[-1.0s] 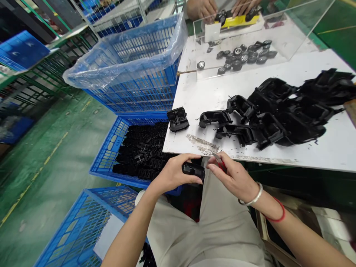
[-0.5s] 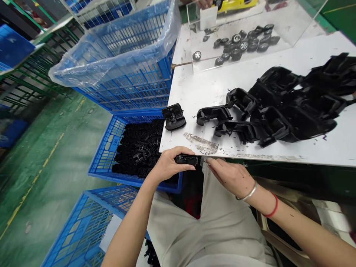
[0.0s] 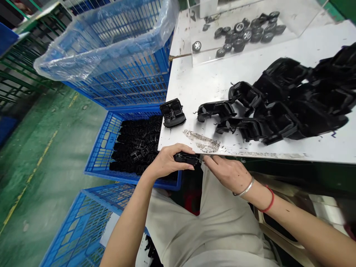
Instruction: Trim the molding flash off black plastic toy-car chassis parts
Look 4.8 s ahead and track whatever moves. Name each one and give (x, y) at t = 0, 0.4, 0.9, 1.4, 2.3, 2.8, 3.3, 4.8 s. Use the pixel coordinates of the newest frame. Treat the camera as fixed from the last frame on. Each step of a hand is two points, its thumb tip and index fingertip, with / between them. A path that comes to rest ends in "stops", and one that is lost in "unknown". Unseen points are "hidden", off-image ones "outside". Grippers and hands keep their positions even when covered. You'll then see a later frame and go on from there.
black plastic toy-car chassis: (186, 158) (186, 158) (185, 157) (185, 158) (185, 157) (185, 157) (185, 157) (170, 104)
red-handled trimming knife: (204, 158) (203, 159) (201, 160) (201, 160) (204, 161) (203, 161) (201, 160) (219, 178)
left hand: (194, 169)/(193, 154) (194, 168)/(193, 154) (193, 167)/(193, 153) (193, 168)/(193, 155) (193, 168)/(193, 154) (193, 168)/(193, 154) (193, 168)/(193, 154) (211, 122)/(205, 96)
right hand: (213, 161)/(206, 159) (213, 161)/(206, 159) (212, 161)/(206, 163) (210, 163)/(205, 164) (206, 167)/(207, 170) (205, 166)/(205, 169) (201, 164)/(204, 169) (219, 180)/(221, 185)

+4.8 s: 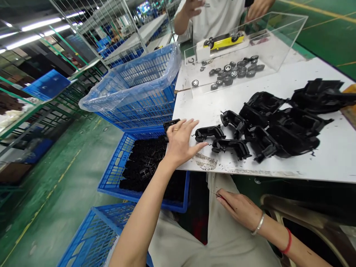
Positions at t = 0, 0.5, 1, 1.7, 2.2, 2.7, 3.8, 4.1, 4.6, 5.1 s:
black plastic toy-car chassis: (210, 133) (183, 147) (188, 174) (194, 179) stops
red-handled trimming knife: (219, 195) (218, 195) (214, 182) (209, 178) (208, 175) (209, 176) (209, 177) (210, 177) (208, 178) (212, 180)
left hand: (204, 143)/(198, 124) (183, 146)/(177, 134) (185, 175)/(187, 160) (201, 186)/(200, 173) stops
right hand: (219, 198)/(221, 203) (218, 197)/(218, 201) (216, 186)/(215, 190) (206, 184)/(213, 187) (204, 182)/(214, 184) (204, 182)/(213, 184) (203, 183)/(213, 185) (204, 185)/(213, 184) (206, 184)/(211, 185) (213, 184)/(220, 189)

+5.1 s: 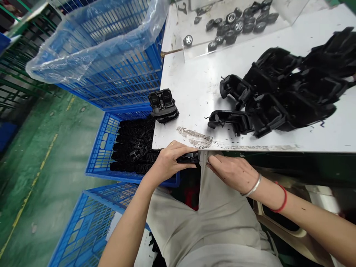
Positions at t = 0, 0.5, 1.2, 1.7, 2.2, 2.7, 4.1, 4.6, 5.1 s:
black plastic toy-car chassis: (189, 157) (188, 157) (188, 157) (186, 166) (192, 185) (179, 155) stops
red-handled trimming knife: (207, 158) (207, 157) (205, 157) (199, 168) (203, 167) (205, 157) (198, 154) stops
left hand: (195, 166)/(197, 150) (196, 166)/(197, 150) (196, 166)/(197, 150) (190, 175)/(183, 152) (200, 201)/(202, 159) (187, 164)/(182, 149) (185, 162)/(182, 148) stops
right hand: (209, 163)/(215, 166) (211, 162)/(216, 167) (212, 161)/(210, 168) (188, 171)/(191, 163) (191, 175)/(191, 173) (206, 160)/(206, 162) (205, 157)/(203, 159) (202, 157)/(200, 160) (204, 159)/(201, 162)

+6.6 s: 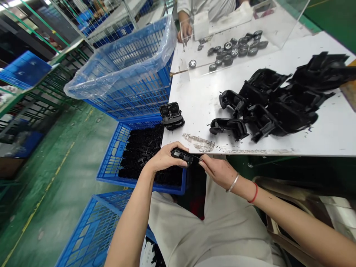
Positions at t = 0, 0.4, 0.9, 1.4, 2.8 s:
red-handled trimming knife: (200, 159) (201, 159) (201, 161) (202, 165) (211, 166)
right hand: (199, 163)/(201, 166) (201, 163)/(204, 166) (200, 163)/(205, 169) (201, 168)/(208, 172) (207, 167)/(210, 173)

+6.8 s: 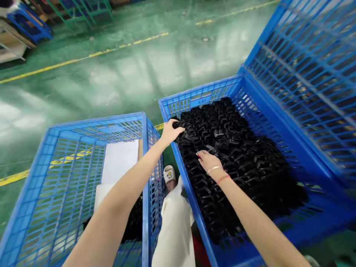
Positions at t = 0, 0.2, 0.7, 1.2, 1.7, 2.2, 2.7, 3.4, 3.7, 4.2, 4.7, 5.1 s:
red-handled trimming knife: hidden hidden (211, 142) (211, 143) (210, 145) (216, 147) (218, 149) (219, 149) (223, 149) (227, 147) (227, 151) (222, 148)
black plastic toy-car chassis: (191, 136) (191, 136) (191, 136) (203, 147) (201, 148) (205, 151) (205, 151) (205, 151) (205, 151) (211, 150) (219, 157) (217, 158)
left hand: (183, 129)/(179, 123) (181, 127)/(178, 119) (193, 142)/(194, 134) (195, 154)/(199, 140) (194, 150)/(194, 146) (193, 145)/(191, 143) unknown
right hand: (199, 159)/(196, 156) (193, 153)/(191, 150) (210, 146)/(210, 143) (210, 147)/(209, 143) (208, 148)/(208, 146) (216, 151)/(214, 147) (218, 152)/(217, 150) (219, 151)/(217, 150) (222, 150)/(220, 149) (225, 150)/(223, 148) stops

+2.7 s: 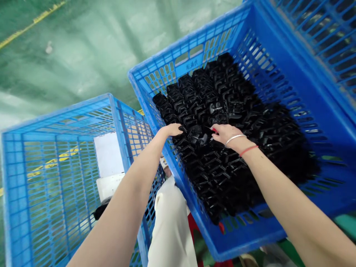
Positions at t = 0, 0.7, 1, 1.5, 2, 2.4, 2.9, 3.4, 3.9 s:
red-handled trimming knife: (214, 131) (215, 130) (220, 130) (225, 127) (226, 132) (219, 129) (217, 138) (220, 136) (197, 126)
black plastic toy-car chassis: (197, 136) (197, 136) (197, 136) (205, 132) (215, 140) (213, 142) (210, 144) (211, 145) (200, 143)
right hand: (213, 134)/(212, 131) (215, 133)/(213, 132) (219, 132)/(216, 130) (223, 130)/(221, 128) (225, 133)/(223, 131) (225, 130)/(221, 129) (219, 139)/(215, 139) (224, 137)/(218, 136) (198, 128)/(196, 127)

